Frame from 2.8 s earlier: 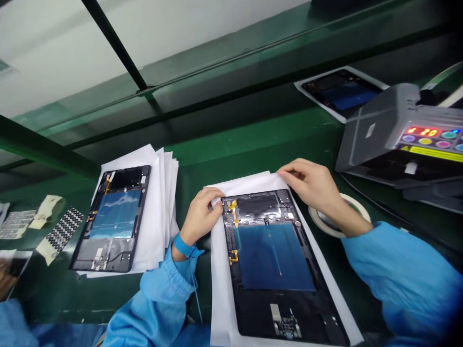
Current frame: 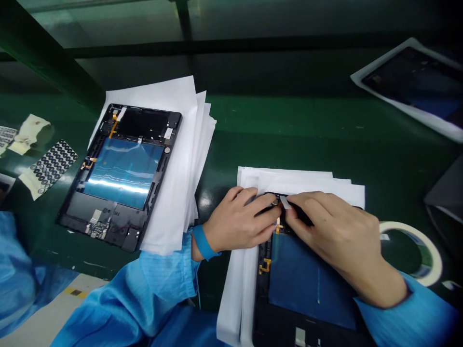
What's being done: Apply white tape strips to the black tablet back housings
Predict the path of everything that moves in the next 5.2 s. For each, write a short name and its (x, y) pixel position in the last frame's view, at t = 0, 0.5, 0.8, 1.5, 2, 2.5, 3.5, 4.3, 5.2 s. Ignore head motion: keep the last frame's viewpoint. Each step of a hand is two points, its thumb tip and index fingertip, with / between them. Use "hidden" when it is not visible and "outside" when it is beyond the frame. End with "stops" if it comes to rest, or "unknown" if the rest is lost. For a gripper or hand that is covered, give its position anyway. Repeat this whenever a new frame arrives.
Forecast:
white tape strip: outside outside outside outside outside (373, 240) (358, 244) (353, 248) (362, 227)
left hand: (272, 222)/(279, 209) (271, 222)/(277, 210) (272, 221)/(275, 213) (263, 209)/(276, 201) (262, 208)/(276, 201) (362, 256)/(330, 241) (368, 235)/(338, 230) (355, 231)/(335, 229) (348, 231)/(334, 233)
right hand: (291, 206)/(291, 203) (289, 205)/(285, 200) (288, 206)/(287, 207) outside outside (373, 241)/(368, 231) (366, 245)/(354, 226) (360, 248)/(354, 232) (371, 238)/(375, 223)

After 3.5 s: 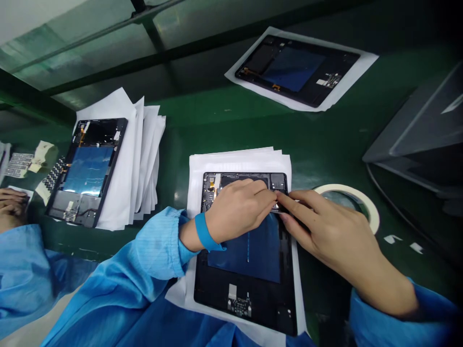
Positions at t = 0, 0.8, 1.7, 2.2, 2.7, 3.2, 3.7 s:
white tape strip: (276, 211) (274, 215) (277, 195) (280, 195) (278, 194) stops
right hand: (284, 211)/(278, 196) (282, 215)/(277, 202) (291, 205)/(284, 190) (289, 201)/(288, 191) (286, 200)/(284, 195) (282, 205)/(282, 200) (286, 217)/(281, 208)

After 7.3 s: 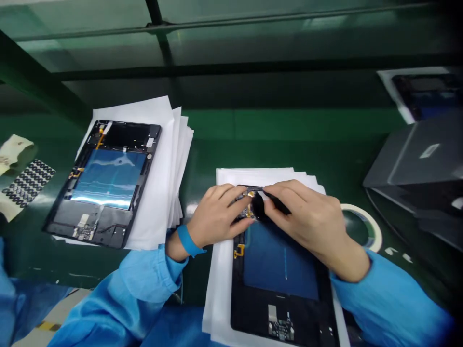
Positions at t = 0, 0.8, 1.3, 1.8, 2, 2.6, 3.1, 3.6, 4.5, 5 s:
white tape strip: (262, 196) (248, 191) (253, 191) (257, 191) stops
white tape strip: outside outside outside outside outside (327, 227) (332, 227) (329, 230) (325, 231) (325, 225)
left hand: (254, 221)/(252, 198) (254, 219)/(250, 204) (247, 212)/(253, 194) (241, 206)/(254, 192) (240, 204)/(254, 193) (315, 228)/(294, 221) (317, 220)/(301, 221) (321, 220)/(302, 222) (306, 211)/(296, 215) (307, 210)/(297, 216)
right hand: (269, 195)/(267, 192) (257, 195)/(255, 191) (258, 198)/(254, 200) (436, 208)/(462, 196) (462, 205)/(457, 196) (326, 226)/(324, 217) (326, 225)/(324, 212) (323, 227)/(314, 208) (318, 229)/(312, 214) (322, 229)/(318, 212)

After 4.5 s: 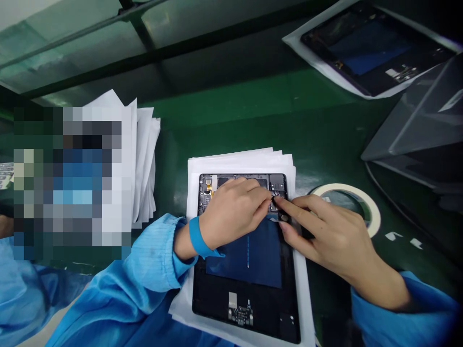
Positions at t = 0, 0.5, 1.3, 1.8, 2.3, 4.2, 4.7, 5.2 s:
black tablet housing on white sheet: (246, 255) (246, 255) (246, 255) (246, 255) (246, 255) (247, 253) (3, 206) (53, 191)
stack of tablet housings and white sheets: (245, 262) (245, 262) (245, 262) (245, 262) (245, 262) (249, 245) (65, 194) (91, 199)
white tape strip: (279, 221) (275, 216) (273, 192) (273, 194) (273, 195) (95, 140) stops
left hand: (270, 199)/(264, 203) (271, 199)/(265, 204) (270, 201)/(265, 207) (271, 201)/(266, 207) (271, 202)/(266, 208) (223, 295)/(210, 276) unknown
right hand: (284, 218)/(277, 202) (288, 217)/(279, 200) (292, 203)/(282, 192) (288, 205)/(282, 200) (286, 205)/(283, 203) unknown

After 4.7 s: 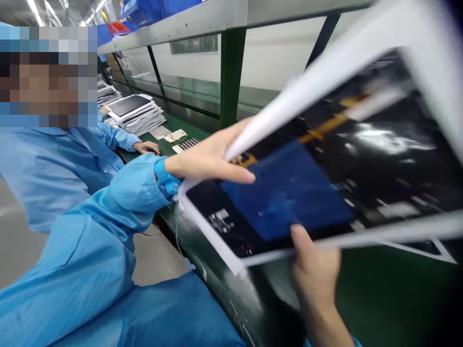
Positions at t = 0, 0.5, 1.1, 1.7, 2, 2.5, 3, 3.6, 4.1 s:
black tablet housing on white sheet: (311, 178) (228, 162) (228, 162) (228, 162) (228, 162) (228, 162) (228, 162) hidden hidden
stack of tablet housings and white sheets: (311, 188) (228, 178) (228, 178) (228, 178) (228, 178) (228, 178) (228, 178) hidden hidden
black tablet housing on white sheet: outside outside (353, 192) (342, 290) (345, 303) (340, 311) (332, 326) stops
white tape strip: hidden hidden hidden hidden hidden hidden outside (333, 250) (331, 253)
left hand: (255, 178)/(265, 138) (200, 137)/(199, 125) (291, 317)/(287, 310) (306, 329)/(308, 318) (306, 331)/(306, 333) (313, 345)/(311, 346) (316, 288)/(311, 273) (321, 280)/(324, 260) (321, 281)/(325, 261)

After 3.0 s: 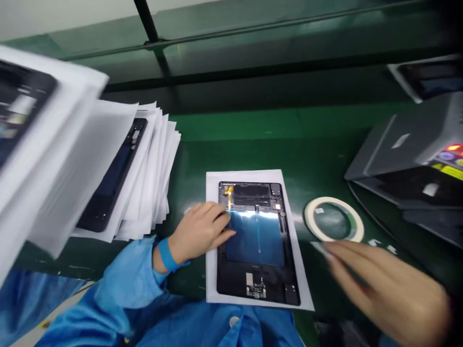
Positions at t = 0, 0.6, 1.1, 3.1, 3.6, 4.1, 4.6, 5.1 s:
white tape strip: (320, 248) (228, 187) (231, 189) stops
white tape strip: (430, 189) hidden hidden (314, 209) (276, 210) (283, 215) (294, 210) (300, 208)
left hand: (233, 231)/(226, 219) (236, 216)/(233, 196) (237, 217)/(234, 195) (229, 207)/(232, 191) (231, 207)/(233, 195) (280, 215)/(267, 212) (274, 205)/(269, 203) (283, 201)/(274, 205)
right hand: (331, 257)/(322, 245) (239, 193)/(236, 189) (241, 195)/(237, 190) (320, 218)/(317, 210) (284, 212)/(280, 203) (289, 216)/(281, 207) (302, 213)/(295, 204) (306, 211)/(299, 204)

